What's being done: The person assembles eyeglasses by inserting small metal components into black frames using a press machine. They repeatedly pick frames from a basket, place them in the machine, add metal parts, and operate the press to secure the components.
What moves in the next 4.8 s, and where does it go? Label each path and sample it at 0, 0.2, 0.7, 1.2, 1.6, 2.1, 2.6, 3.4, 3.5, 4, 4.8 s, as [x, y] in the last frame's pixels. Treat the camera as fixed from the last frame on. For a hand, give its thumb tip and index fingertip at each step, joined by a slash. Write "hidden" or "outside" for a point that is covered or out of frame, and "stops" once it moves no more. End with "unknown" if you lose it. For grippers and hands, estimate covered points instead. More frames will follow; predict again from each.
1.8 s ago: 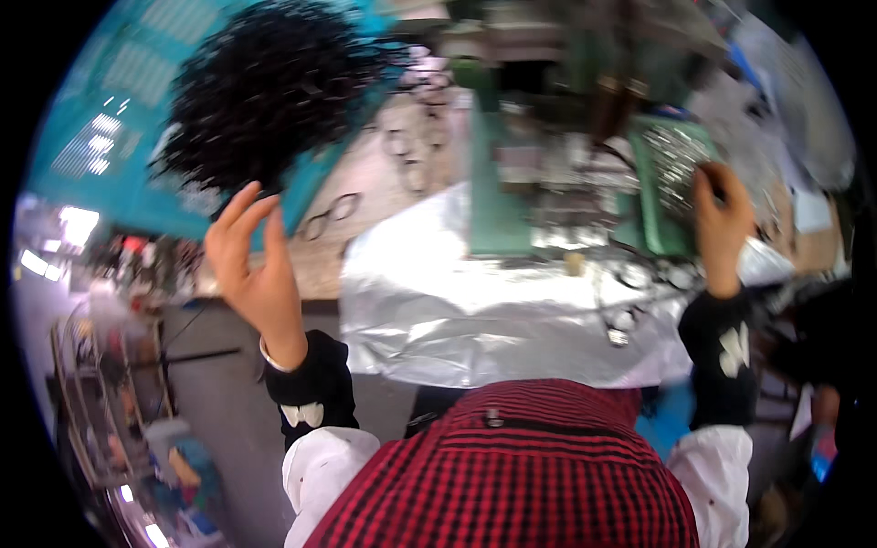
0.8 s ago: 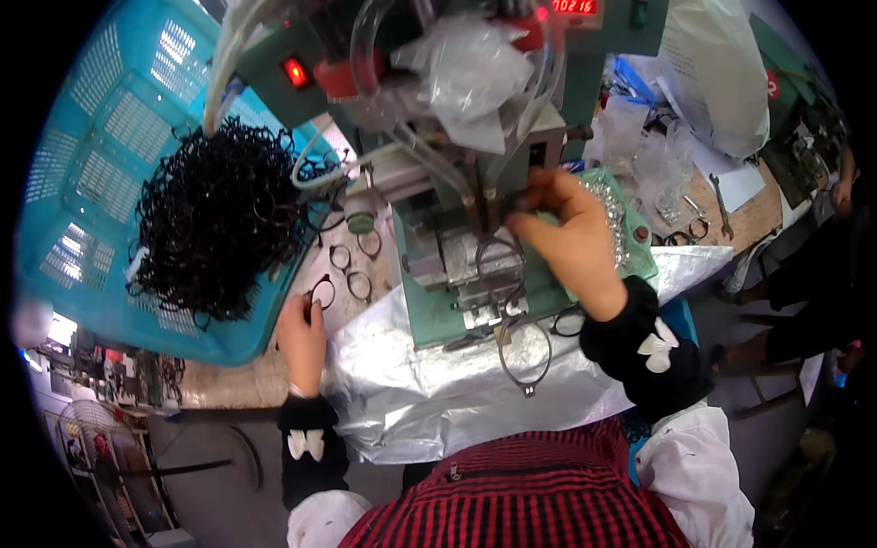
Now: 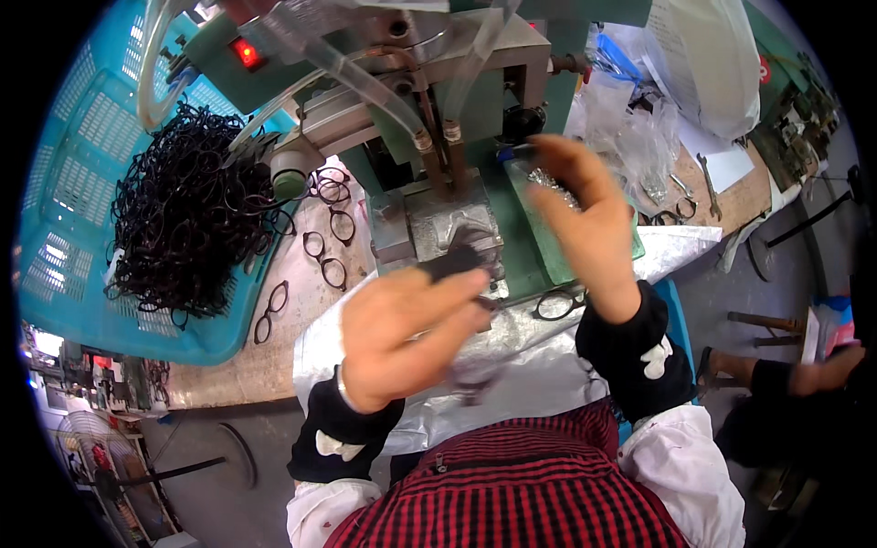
black eyeglass frame: [569, 301] [569, 301] [593, 302] hidden hidden hidden hidden hidden hidden hidden hidden
black eyeglass frame: [469, 315] [500, 299] [493, 301] [493, 301] [493, 301] [493, 301] [493, 301] hidden hidden hidden hidden
black eyeglass frame: [271, 312] [271, 312] [271, 312] [273, 299] [278, 290] [251, 286] [505, 294] stops
black eyeglass frame: [323, 259] [323, 259] [323, 259] [323, 259] [323, 259] [323, 259] [323, 259] [323, 259] [323, 259] [330, 253] [292, 302]
left hand: [454, 307]/[463, 311] [489, 307]/[498, 309] [353, 350]/[348, 339] [269, 309]/[258, 308] [275, 302]/[268, 294] [267, 272]/[243, 254] [486, 315]/[492, 313] [315, 316]/[308, 296] [257, 303]/[249, 284] [328, 250]/[314, 260] [309, 303]/[289, 296]
right hand: [544, 191]/[550, 145] [603, 216]/[609, 195] [540, 315]/[538, 311] [587, 230]/[587, 218] [556, 240]/[553, 225] [475, 209]/[485, 166] [609, 185]/[614, 162] [544, 308]/[549, 307] [555, 304]/[561, 301] [580, 247]/[580, 234] [483, 232]/[484, 171]

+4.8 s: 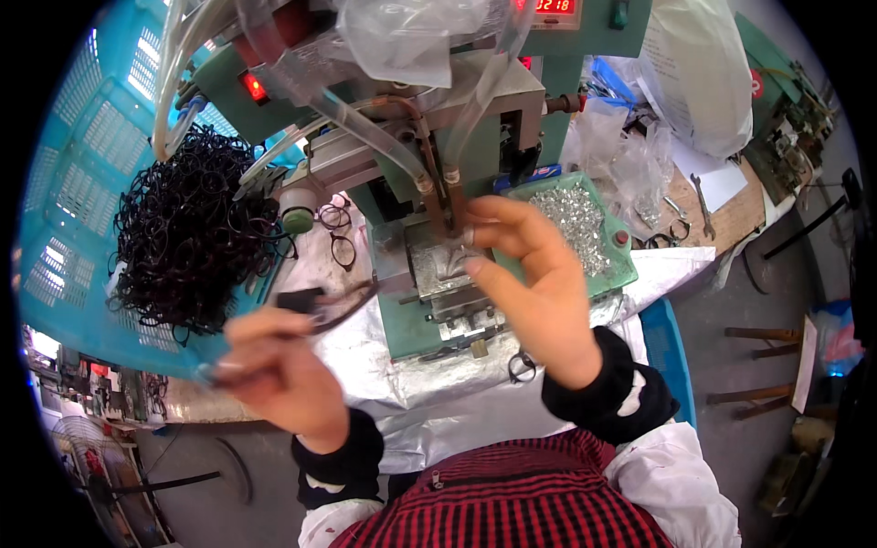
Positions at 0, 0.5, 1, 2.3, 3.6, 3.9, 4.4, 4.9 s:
black eyeglass frame: [295, 329] [505, 319] [509, 311] [509, 311] hidden hidden hidden hidden
black eyeglass frame: hidden hidden [306, 215] [270, 281] [489, 327] stops
black eyeglass frame: hidden hidden hidden hidden [282, 276] [289, 275] [315, 300] [479, 346]
left hand: [312, 332]/[294, 325] [487, 341]/[487, 342] [318, 216]/[301, 206] [280, 287]/[260, 280] [281, 291]/[272, 285] [283, 285]/[285, 286] [310, 298]/[322, 290] [468, 330]/[493, 346]
right hand: [477, 264]/[478, 205] [591, 266]/[598, 251] [564, 228]/[567, 222] [464, 254]/[474, 195] [569, 215]/[568, 206] [614, 264]/[615, 251] [477, 241]/[487, 196] [534, 234]/[537, 192]

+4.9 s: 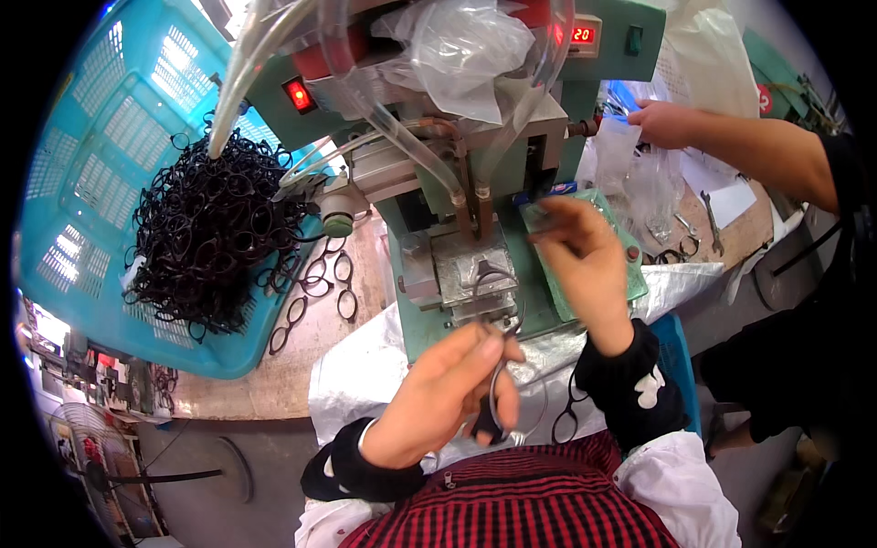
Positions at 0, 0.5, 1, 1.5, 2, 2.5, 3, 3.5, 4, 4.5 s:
black eyeglass frame: [496, 349] [495, 332] [506, 334] [506, 334] [506, 334] [506, 334] [506, 334] hidden hidden hidden
black eyeglass frame: [288, 325] [288, 325] [293, 321] [296, 319] [331, 302] [466, 322] [503, 335] stops
black eyeglass frame: hidden hidden hidden hidden hidden hidden hidden [300, 285] [322, 290] [321, 312]
left hand: [486, 334]/[508, 350] [481, 314]/[506, 331] [309, 310]/[309, 306] [298, 326]/[295, 323] [318, 301]/[313, 298] [448, 348]/[447, 342] [496, 356]/[505, 347] [273, 299]/[271, 290] [325, 300]/[322, 298] [313, 301]/[314, 295]
right hand: [548, 246]/[550, 207] [549, 229]/[545, 218] [612, 230]/[608, 223] [616, 279]/[619, 268] [497, 251]/[510, 211] [531, 249]/[534, 206] [565, 248]/[566, 237] [588, 236]/[585, 224] [633, 285]/[633, 276] [497, 250]/[511, 206]

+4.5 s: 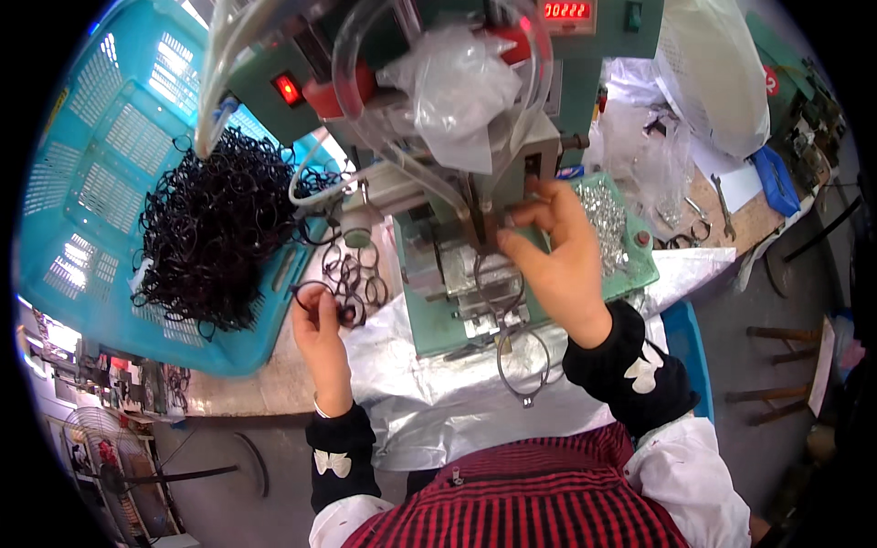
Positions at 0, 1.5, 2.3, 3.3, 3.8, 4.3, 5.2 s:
black eyeglass frame: [329, 304] [512, 324] [512, 324] [512, 324] hidden hidden hidden
black eyeglass frame: hidden [346, 290] [354, 278] [511, 325] stops
black eyeglass frame: hidden hidden hidden [325, 305] [325, 305] [338, 287] [292, 274]
left hand: [320, 294]/[322, 287] [323, 262]/[312, 258] [350, 280]/[348, 278] [497, 340]/[506, 337] [268, 414]/[264, 405] [337, 279]/[329, 281] [298, 272]/[286, 249]
right hand: [505, 238]/[519, 193] [593, 224]/[595, 217] [507, 240]/[511, 205] [607, 228]/[607, 213] [610, 238]/[614, 231] [638, 230]/[634, 226] [495, 242]/[508, 205]

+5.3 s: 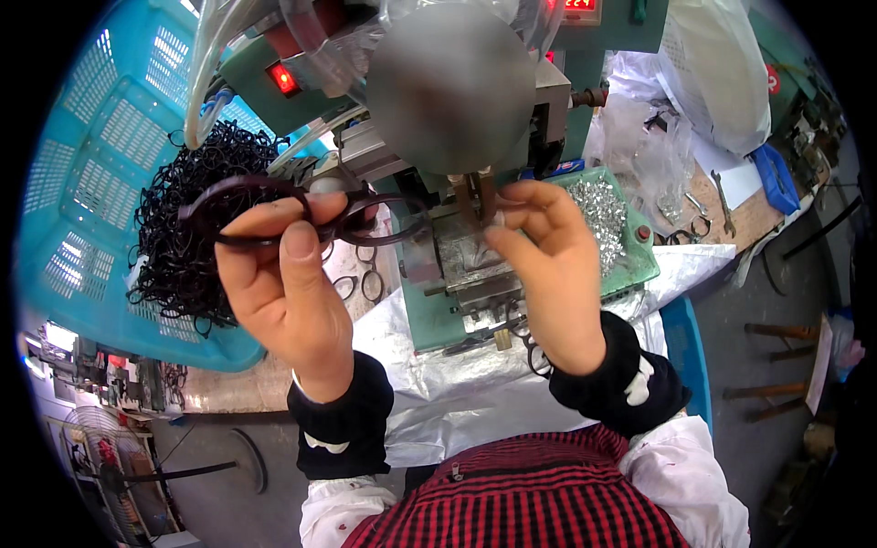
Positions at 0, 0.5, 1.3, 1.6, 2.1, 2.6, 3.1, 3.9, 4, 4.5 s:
black eyeglass frame: [308, 216] [513, 317] [425, 382] stops
black eyeglass frame: [336, 290] [336, 290] [336, 290] [323, 297] [347, 303] [304, 230] [513, 318] stops
left hand: [296, 245]/[282, 218] [498, 337]/[505, 335] [294, 295]/[297, 288] [313, 304]/[310, 300] [342, 297]/[355, 295] [343, 257]/[352, 222] [500, 297]/[530, 318] [353, 258]/[346, 256] [365, 257]/[353, 258] [330, 237]/[324, 238]
right hand: [494, 243]/[505, 196] [587, 237]/[587, 223] [594, 220]/[594, 209] [648, 266]/[648, 258] [502, 231]/[514, 188] [487, 267]/[511, 195] [626, 218]/[629, 198] [553, 212]/[552, 202] [573, 222]/[572, 211] [597, 262]/[596, 241]

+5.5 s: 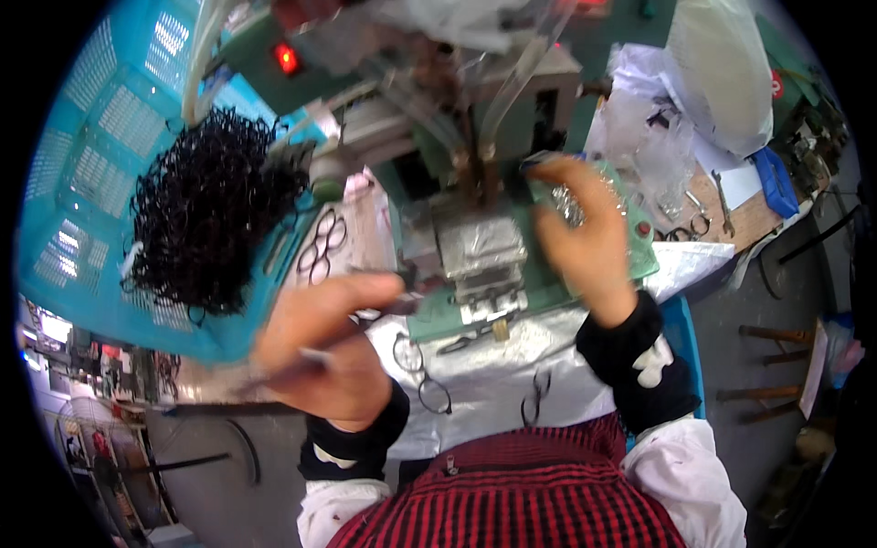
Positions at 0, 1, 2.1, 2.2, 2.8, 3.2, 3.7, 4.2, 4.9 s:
black eyeglass frame: [329, 342] [263, 207] [520, 311] [517, 313] [512, 312] [512, 312] [512, 312] [512, 312] hidden
bunch of black eyeglass frames: hidden hidden hidden hidden [256, 178] [275, 197] [314, 249] [319, 273] [315, 286]
left hand: [351, 350]/[340, 290] [274, 245]/[260, 195] [497, 333]/[512, 319] [500, 351]/[515, 335] [270, 188]/[271, 161] [293, 207]/[300, 192] [319, 240]/[317, 228] [329, 255]/[323, 247] [276, 242]/[271, 227]
right hand: [556, 209]/[556, 181] [515, 225]/[523, 190] [527, 333]/[536, 327] [521, 327]/[531, 321] [584, 282]/[583, 272] [558, 252]/[558, 237] [497, 223]/[510, 177] [626, 273]/[635, 252] [608, 244]/[608, 237]

